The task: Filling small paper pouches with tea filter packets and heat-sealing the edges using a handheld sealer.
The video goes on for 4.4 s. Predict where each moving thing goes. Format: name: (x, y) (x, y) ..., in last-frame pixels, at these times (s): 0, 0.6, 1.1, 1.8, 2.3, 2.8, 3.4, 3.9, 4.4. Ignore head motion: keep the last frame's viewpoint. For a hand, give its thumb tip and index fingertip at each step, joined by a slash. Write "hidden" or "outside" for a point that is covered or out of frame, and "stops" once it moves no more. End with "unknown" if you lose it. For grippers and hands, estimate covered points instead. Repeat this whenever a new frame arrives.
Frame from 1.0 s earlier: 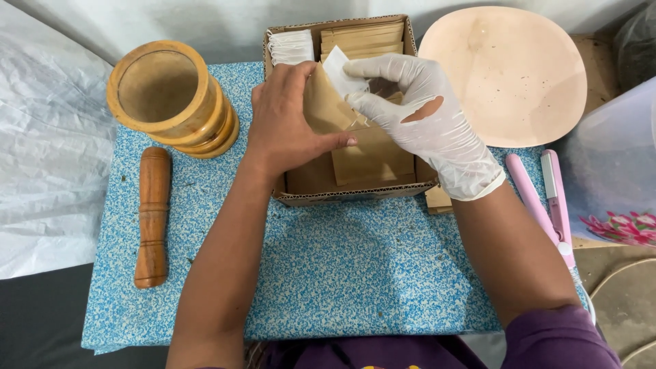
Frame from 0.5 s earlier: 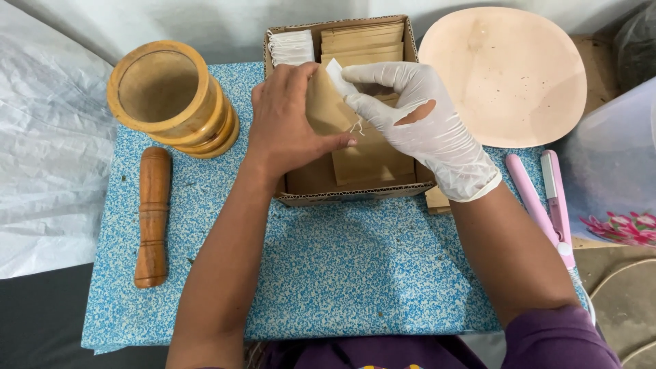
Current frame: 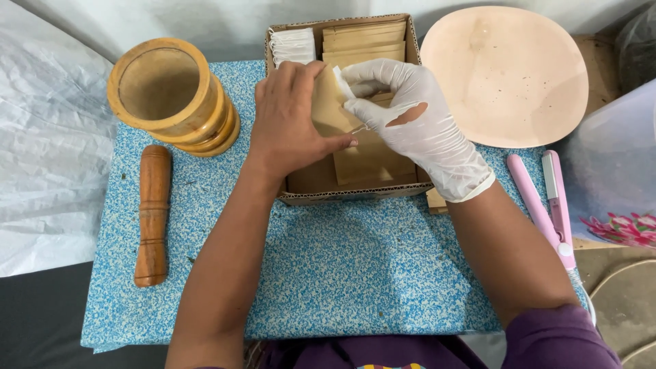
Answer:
small brown paper pouch: (329, 105) (332, 97) (332, 95) (331, 87) (336, 96) (333, 95) (329, 93) (328, 91) (333, 111)
left hand: (361, 141)/(323, 69) (357, 138)/(327, 61) (355, 134)/(323, 58) (355, 126)/(310, 54) (357, 139)/(324, 59) (361, 138)/(322, 58) (358, 133)/(313, 58) (358, 132)/(311, 56) (356, 133)/(307, 50)
right hand: (347, 102)/(341, 76) (353, 102)/(360, 28) (349, 97)/(373, 13) (363, 111)/(367, 36) (375, 89)/(375, 33) (366, 88)/(364, 18) (355, 106)/(368, 11) (349, 96)/(373, 8) (357, 89)/(374, 28)

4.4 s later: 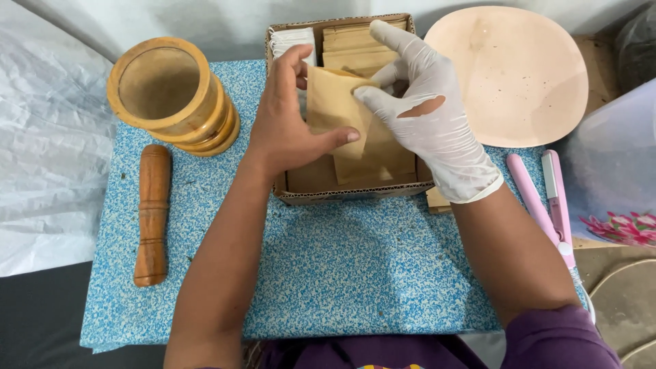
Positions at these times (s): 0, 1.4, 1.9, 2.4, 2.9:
small brown paper pouch: (336, 110) (368, 126) (362, 127) (357, 128) (363, 127)
left hand: (359, 133)/(310, 49) (349, 150)/(335, 111) (348, 154)/(329, 128) (343, 143)/(325, 127) (336, 139)/(320, 117)
right hand: (360, 89)/(377, 28) (393, 127)/(376, 95) (386, 123)/(383, 103) (381, 124)/(375, 99) (386, 126)/(371, 87)

